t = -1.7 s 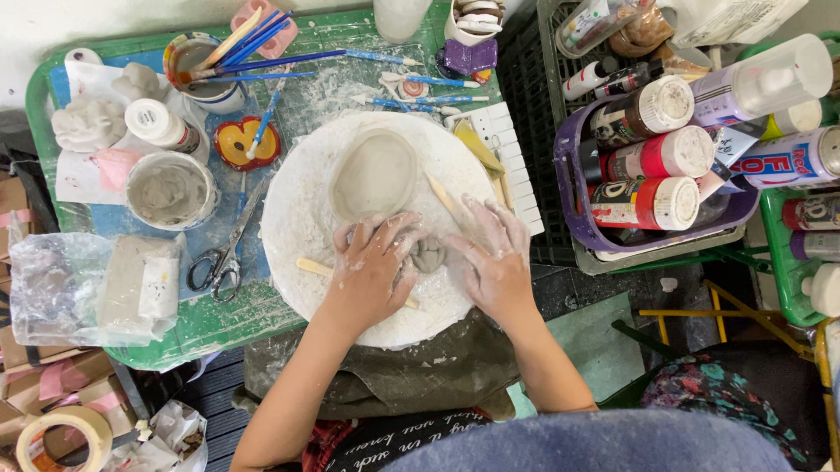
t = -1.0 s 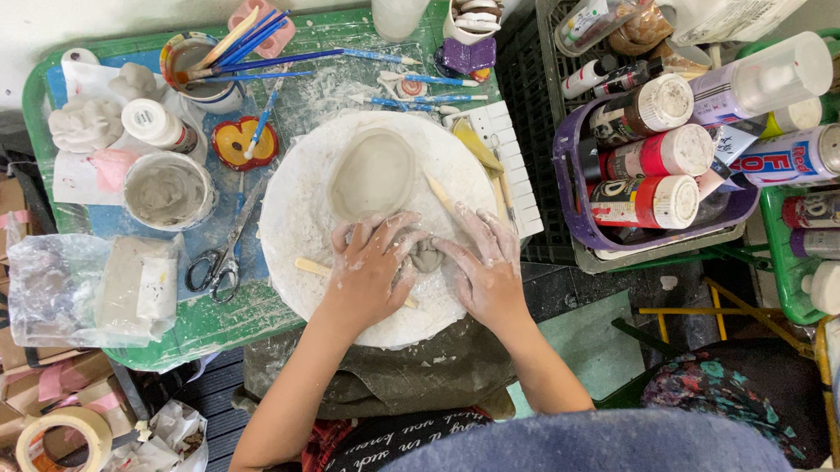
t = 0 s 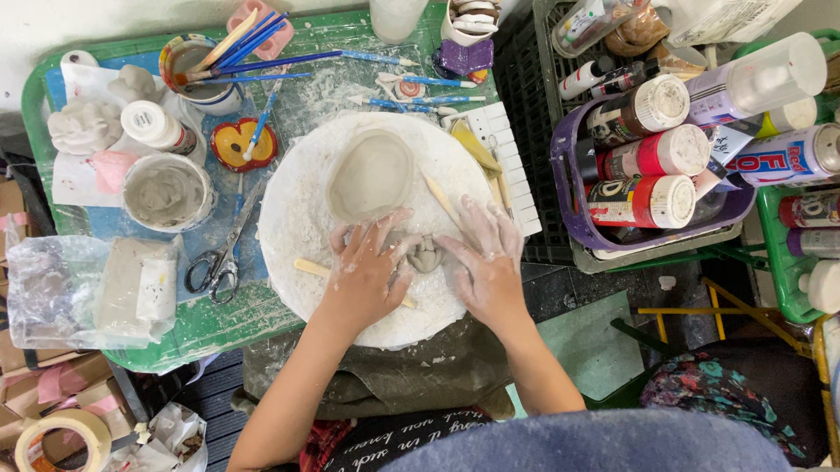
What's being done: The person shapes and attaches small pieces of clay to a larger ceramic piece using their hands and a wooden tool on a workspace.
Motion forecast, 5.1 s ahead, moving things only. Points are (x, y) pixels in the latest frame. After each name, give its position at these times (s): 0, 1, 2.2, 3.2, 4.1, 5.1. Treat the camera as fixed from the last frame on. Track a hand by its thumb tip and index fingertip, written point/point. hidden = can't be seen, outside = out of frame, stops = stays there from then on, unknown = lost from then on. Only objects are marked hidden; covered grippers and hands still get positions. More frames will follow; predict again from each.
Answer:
small sculpted clay piece: (424, 254) (424, 257) (426, 257) (426, 255) (421, 260) (370, 272)
left hand: (406, 276)/(416, 242) (409, 273)/(411, 239) (412, 277)/(420, 235) (413, 281)/(421, 235) (412, 285)/(424, 248) (380, 294)/(361, 254)
right hand: (461, 268)/(439, 240) (438, 248)/(434, 233) (450, 259)/(434, 240) (459, 250)/(447, 229) (463, 241)/(460, 220) (389, 280)/(383, 256)

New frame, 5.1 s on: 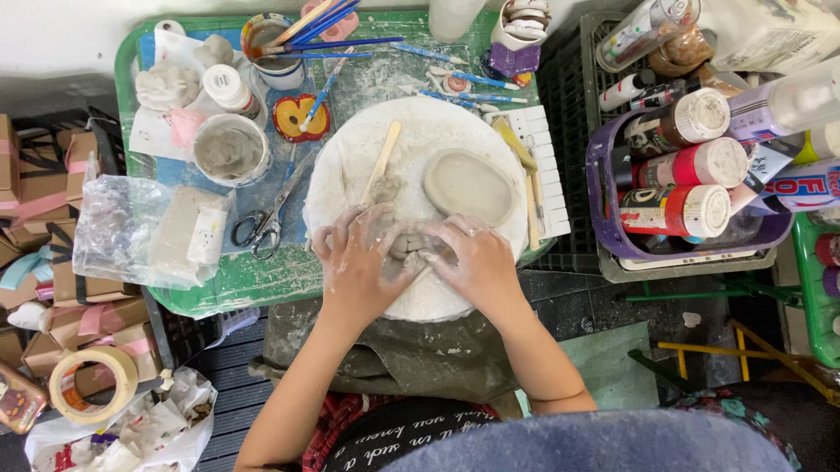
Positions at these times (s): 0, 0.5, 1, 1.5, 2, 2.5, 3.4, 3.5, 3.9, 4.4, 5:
left hand: (415, 268)/(403, 225) (413, 276)/(402, 232) (412, 267)/(403, 233) (411, 266)/(410, 234) (409, 266)/(410, 235) (373, 276)/(370, 236) (393, 293)/(396, 255) (395, 296)/(400, 255) (413, 298)/(408, 250) (420, 297)/(412, 249) (413, 302)/(408, 249)
right hand: (425, 255)/(423, 231) (421, 261)/(415, 249) (432, 260)/(435, 235) (426, 259)/(427, 238) (434, 250)/(423, 234) (428, 258)/(424, 225) (418, 262)/(420, 230) (424, 263)/(426, 236) (421, 265)/(428, 246) stops

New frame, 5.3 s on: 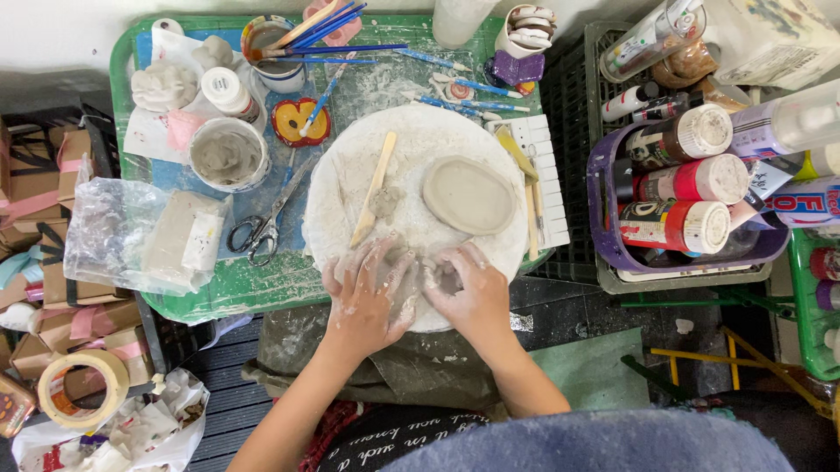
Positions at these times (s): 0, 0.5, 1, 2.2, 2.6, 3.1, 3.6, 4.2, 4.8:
left hand: (411, 304)/(407, 255) (419, 313)/(427, 292) (422, 310)/(425, 291) (380, 231)/(372, 206) (371, 232)/(375, 200) (375, 230)/(365, 198) (367, 227)/(363, 206) stops
right hand: (427, 276)/(433, 257) (445, 304)/(445, 284) (441, 303)/(443, 282) (395, 218)/(387, 195) (398, 203)/(388, 193) (417, 212)/(397, 189) (431, 260)/(427, 244) stops

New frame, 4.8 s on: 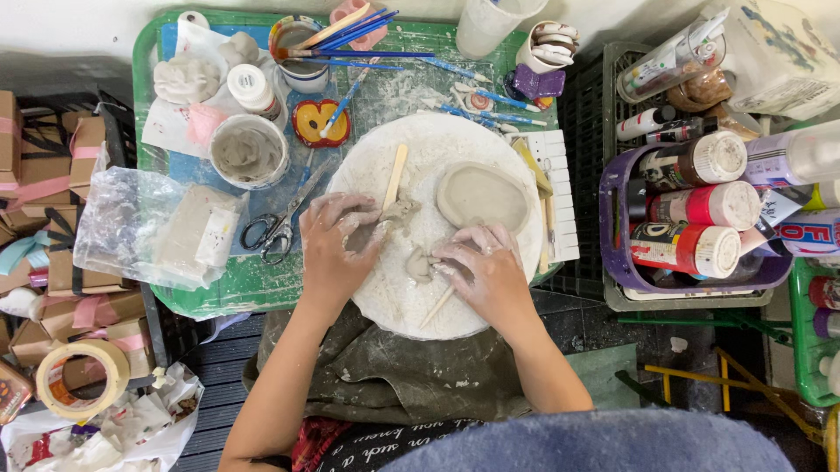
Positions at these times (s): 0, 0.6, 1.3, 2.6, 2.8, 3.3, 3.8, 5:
flat wooden modeling tool: (392, 189) (392, 189) (410, 188) (412, 180) stops
pointed wooden modeling tool: (438, 303) (438, 303) (438, 303) (438, 303) (438, 303) (466, 290) (431, 209) (376, 151)
rough lump of grey clay: (399, 211) (388, 219) (413, 194) (523, 199) (527, 214) (536, 249) (544, 276) (536, 245)
left hand: (380, 235)/(376, 217) (381, 235)/(373, 214) (385, 233)/(379, 198) (379, 195)/(374, 179) (356, 235)/(355, 224) (422, 334)/(437, 300) (379, 267)/(389, 251) (375, 254)/(374, 248)
right hand: (448, 274)/(438, 254) (400, 235)/(393, 207) (433, 196)/(419, 184) (542, 163)/(520, 187) (578, 223)/(549, 234) (558, 252)/(541, 253) (576, 261)/(537, 281) (536, 249)/(525, 235)

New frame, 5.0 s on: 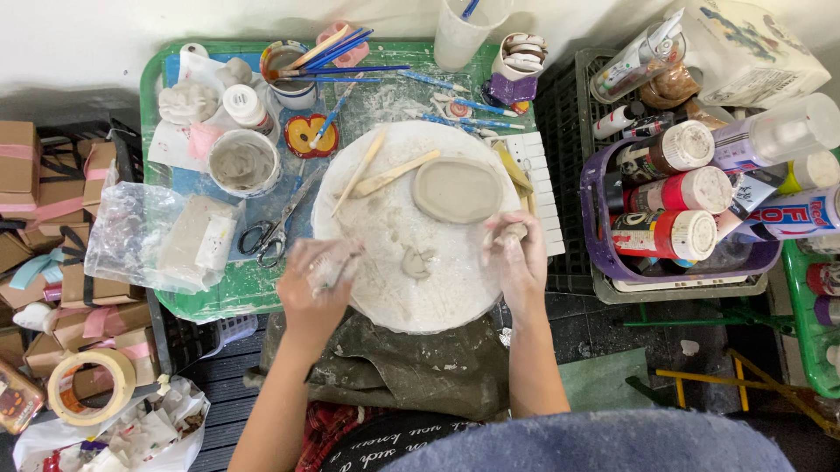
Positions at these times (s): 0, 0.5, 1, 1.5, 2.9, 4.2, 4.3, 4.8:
rough lump of grey clay: (511, 236) (395, 202) (266, 164) (222, 165) (407, 286) (413, 296) (415, 298) (418, 302)
left hand: (358, 250)/(356, 243) (375, 287)/(371, 273) (260, 263)/(245, 240) (262, 267)/(253, 246) (402, 300)/(392, 282) (407, 314)/(403, 294) (410, 318)/(403, 298) (409, 309)/(404, 293)
right hand: (512, 240)/(503, 229) (391, 272)/(354, 251) (271, 173)/(258, 150) (217, 166)/(215, 164) (423, 283)/(418, 269) (422, 313)/(419, 288) (423, 317)/(421, 289) (437, 309)/(420, 287)

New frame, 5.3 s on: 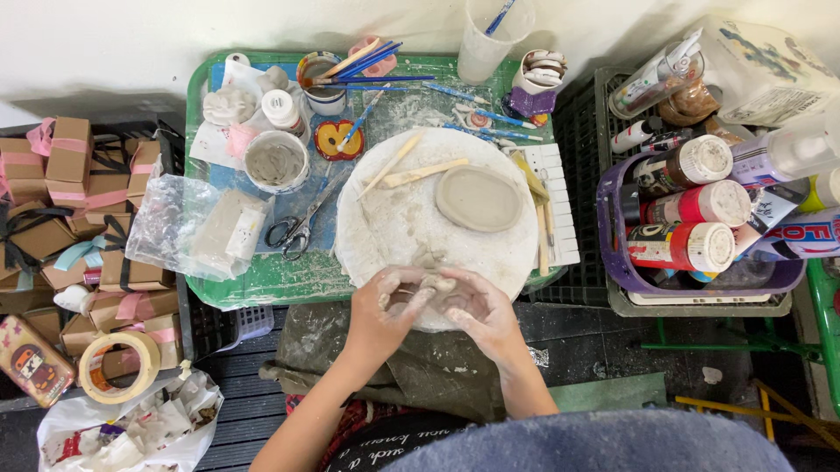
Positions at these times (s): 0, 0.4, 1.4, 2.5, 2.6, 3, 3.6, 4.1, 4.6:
rough lump of grey clay: (438, 285) (454, 296) (458, 286) (468, 294) (472, 292) (476, 294) (454, 292) (454, 294) (461, 310)
left hand: (429, 293)/(427, 282) (442, 312)/(438, 290) (446, 301)/(443, 283) (451, 311)/(450, 289) (453, 322)/(454, 290) (450, 318)/(458, 295) (441, 308)/(448, 278) (438, 303)/(448, 274) (443, 314)/(451, 293)
right hand: (450, 310)/(446, 275) (457, 298)/(455, 291) (469, 307)/(469, 279) (474, 298)/(476, 284) (475, 297)/(476, 281) (481, 291)/(476, 280) (458, 304)/(460, 278) (464, 297)/(461, 273) (468, 322)/(468, 290)

